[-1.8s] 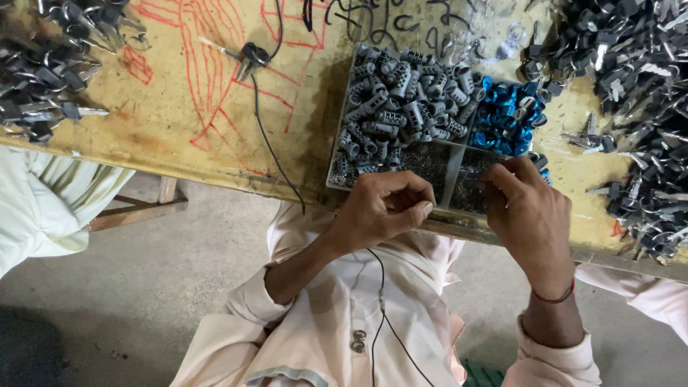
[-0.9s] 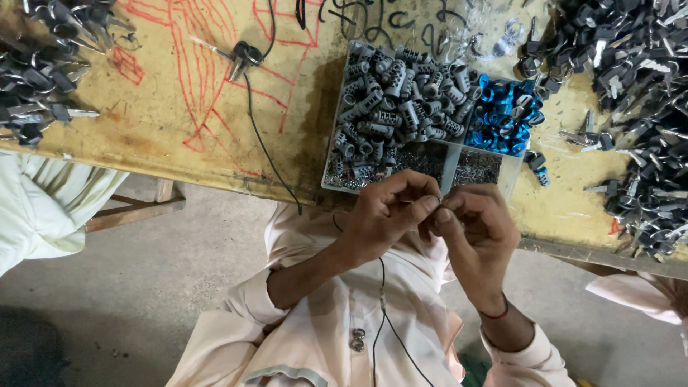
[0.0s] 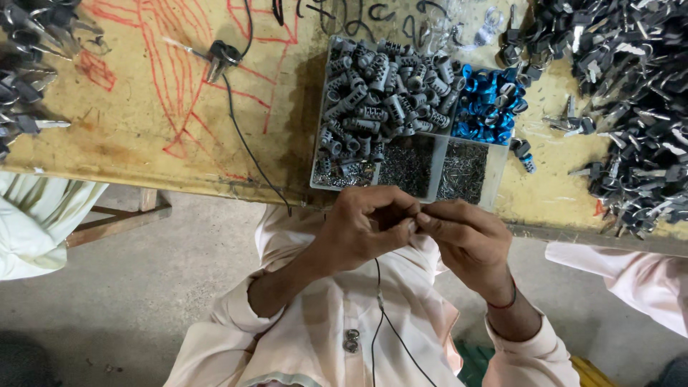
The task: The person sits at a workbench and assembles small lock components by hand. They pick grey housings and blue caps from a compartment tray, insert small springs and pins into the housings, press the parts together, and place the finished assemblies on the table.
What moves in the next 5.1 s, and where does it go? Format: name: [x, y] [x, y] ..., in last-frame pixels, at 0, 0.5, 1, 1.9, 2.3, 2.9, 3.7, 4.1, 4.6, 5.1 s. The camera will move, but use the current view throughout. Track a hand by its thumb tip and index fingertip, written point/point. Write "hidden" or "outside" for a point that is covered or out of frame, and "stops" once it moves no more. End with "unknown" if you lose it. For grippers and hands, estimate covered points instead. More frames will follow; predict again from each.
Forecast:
grey lock housing: hidden [448, 117] [434, 198] [422, 208] [427, 209] [409, 195] [402, 197] [424, 202] [426, 211] hidden
blue lock cap: hidden hidden hidden hidden hidden hidden [512, 115] [441, 202] [434, 211] [435, 225]
left hand: [411, 225]/[417, 215] [411, 213]/[416, 211] [421, 206]/[421, 201] [418, 208]/[407, 207] [425, 231]/[421, 199] [409, 200]/[414, 191] [406, 201]/[412, 193] [401, 218]/[417, 210] [414, 237]/[413, 227] [426, 231]/[438, 213]
right hand: [421, 227]/[425, 221] [448, 124]/[454, 107] [443, 205]/[439, 188] [439, 211]/[426, 198] [431, 218]/[436, 194] [493, 124]/[498, 113] [511, 112]/[519, 106] [447, 218]/[443, 195] [447, 212]/[434, 204] [440, 225]/[438, 191]

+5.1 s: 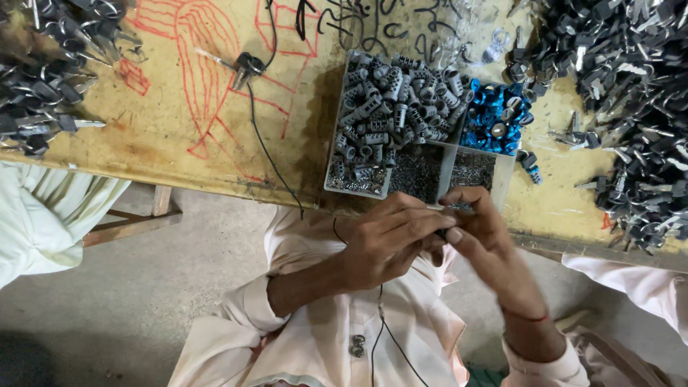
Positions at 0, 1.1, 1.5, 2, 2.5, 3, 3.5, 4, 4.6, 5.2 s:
black-headed keys with blue-capped lock cylinder: [529, 164] [526, 160] [564, 165] [480, 234] [457, 241] [520, 262] hidden hidden hidden hidden
grey lock housing: hidden [428, 208] [425, 212] [438, 219] [458, 238] [481, 260] hidden hidden hidden hidden
blue lock cap: [443, 232] [440, 211] [435, 214] [449, 220] [471, 234] [498, 251] hidden hidden hidden hidden
left hand: [433, 238]/[446, 219] [430, 220]/[441, 200] [427, 222]/[436, 205] [413, 226]/[435, 205] [424, 249]/[445, 223] [422, 273]/[440, 239] [357, 187]/[362, 183] [361, 185]/[373, 169] [389, 188]/[389, 179] [412, 201]/[418, 193]
right hand: [447, 233]/[446, 200] [516, 160]/[528, 147] [591, 157]/[582, 154] [464, 232]/[472, 215] [462, 240]/[456, 208] [509, 228]/[489, 200] [413, 189]/[426, 180] [421, 181]/[426, 172] [427, 191]/[425, 187] [432, 200]/[422, 200]

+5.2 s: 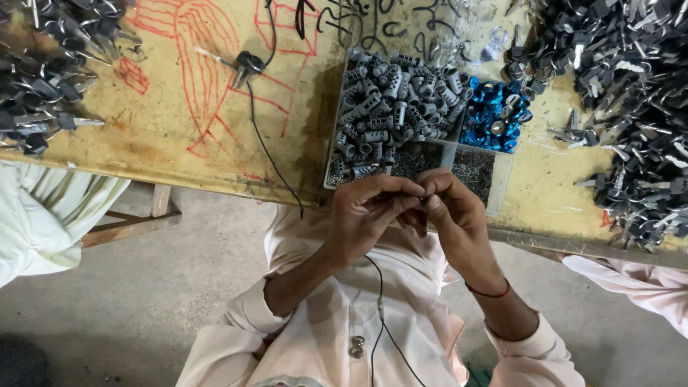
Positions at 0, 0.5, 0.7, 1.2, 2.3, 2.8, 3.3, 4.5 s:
left hand: [411, 200]/[417, 191] [414, 202]/[423, 196] [412, 201]/[417, 188] [415, 203]/[423, 199] [416, 196]/[420, 189] [420, 201]/[422, 194] [413, 204]/[422, 200] [414, 229]/[418, 224]
right hand: [432, 199]/[422, 199] [431, 202]/[427, 202] [431, 203]/[434, 199] [429, 205]/[433, 183] [471, 194]/[476, 191] [495, 188]/[495, 179] [436, 209]/[440, 206] [429, 232]/[434, 224]

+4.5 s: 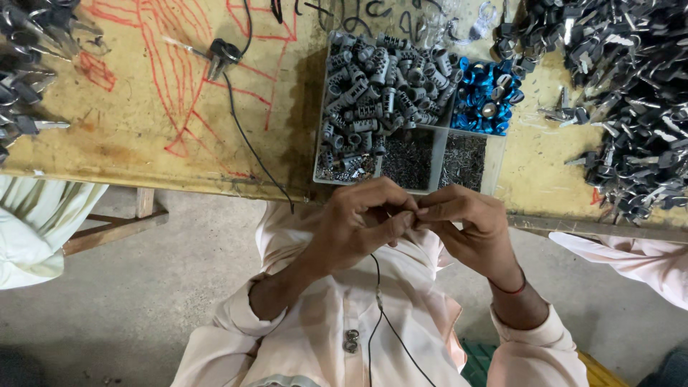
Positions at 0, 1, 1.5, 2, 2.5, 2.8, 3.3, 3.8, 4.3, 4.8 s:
grey lock housing: hidden [431, 199] [421, 204] [423, 208] [420, 204] [421, 206] [417, 203] [425, 196] [419, 204] [418, 207]
left hand: [407, 218]/[411, 213] [418, 200]/[412, 198] [414, 204]/[402, 200] [408, 216]/[409, 204] [405, 199]/[401, 203] [406, 202]/[399, 206] [403, 203]/[399, 206] [406, 198]/[403, 201] [408, 205]/[400, 209] [405, 211]/[397, 213]
right hand: [423, 220]/[427, 212] [436, 202]/[429, 184] [434, 209]/[423, 191] [425, 219]/[431, 197] [425, 204]/[430, 196] [425, 206]/[431, 195] [415, 206]/[421, 190] [420, 206]/[429, 181] [426, 203]/[428, 190] [423, 207]/[423, 190]

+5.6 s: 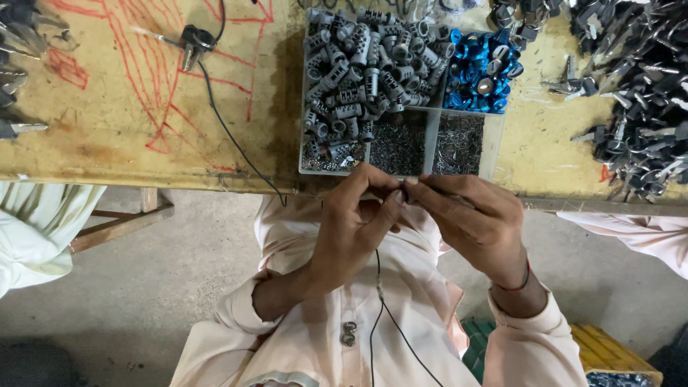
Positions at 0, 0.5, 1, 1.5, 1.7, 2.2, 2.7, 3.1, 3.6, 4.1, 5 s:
grey lock housing: [406, 193] [407, 198] [415, 201] [424, 201] [422, 200] [422, 191] [419, 195] [416, 198] [408, 174] [415, 180] hidden
blue lock cap: hidden hidden hidden hidden hidden [431, 190] [429, 194] [427, 197] [420, 175] [425, 179] [427, 188]
pair of black-headed keys on a ring: [572, 85] [572, 85] [572, 85] [572, 85] [572, 85] [572, 85] [572, 85] [572, 85] [575, 85] [492, 192] [465, 195]
left hand: [400, 194]/[395, 191] [401, 201]/[398, 192] [411, 211]/[414, 194] [413, 208]/[424, 199] [412, 209]/[422, 199] [416, 214]/[416, 205] [408, 221]/[421, 195] [413, 202]/[427, 181] [413, 183]/[422, 163] [411, 194]/[426, 164] [416, 227]/[429, 208]
right hand: [423, 202]/[414, 183] [415, 202]/[418, 187] [485, 93]/[490, 87] [491, 92]/[494, 87] [485, 94]/[490, 89] [445, 190]/[436, 181] [434, 197]/[442, 166] [452, 191]/[450, 164] [578, 81]/[589, 79] [489, 174]/[475, 155] [435, 214]/[436, 165]

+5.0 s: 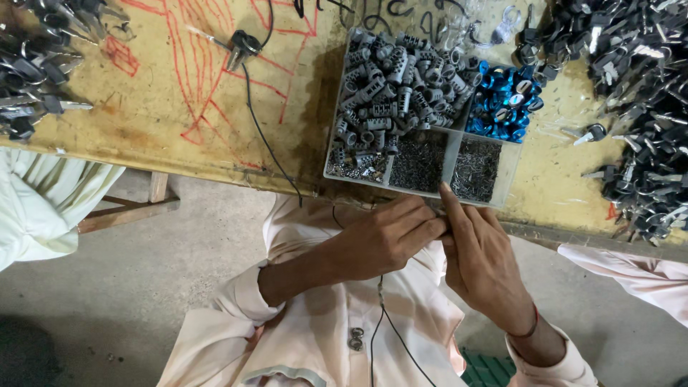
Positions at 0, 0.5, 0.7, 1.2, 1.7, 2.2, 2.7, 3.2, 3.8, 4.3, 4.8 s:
grey lock housing: hidden hidden [427, 207] [513, 209] [579, 160] stops
blue lock cap: [440, 206] [441, 210] [436, 208] [528, 208] [569, 157] stops
pair of black-headed keys on a ring: [477, 216] [463, 217] [457, 214] [552, 206] [555, 154] stops
left hand: [425, 243]/[439, 225] [432, 212]/[437, 199] [427, 196]/[436, 197] [414, 190]/[417, 170] [370, 174]/[371, 173] [378, 181]/[378, 170] [387, 178]/[377, 176] [372, 181]/[376, 167] [382, 178]/[388, 170] [414, 194]/[423, 185] [419, 210]/[422, 195]
right hand: [444, 232]/[451, 184] [473, 229]/[478, 196] [479, 231]/[478, 209] [585, 208]/[592, 201] [452, 173]/[455, 160] [427, 183]/[434, 166] [431, 175]/[434, 167] [430, 170]/[435, 162] [434, 178]/[437, 172] [432, 196]/[422, 195] [436, 208]/[453, 186]

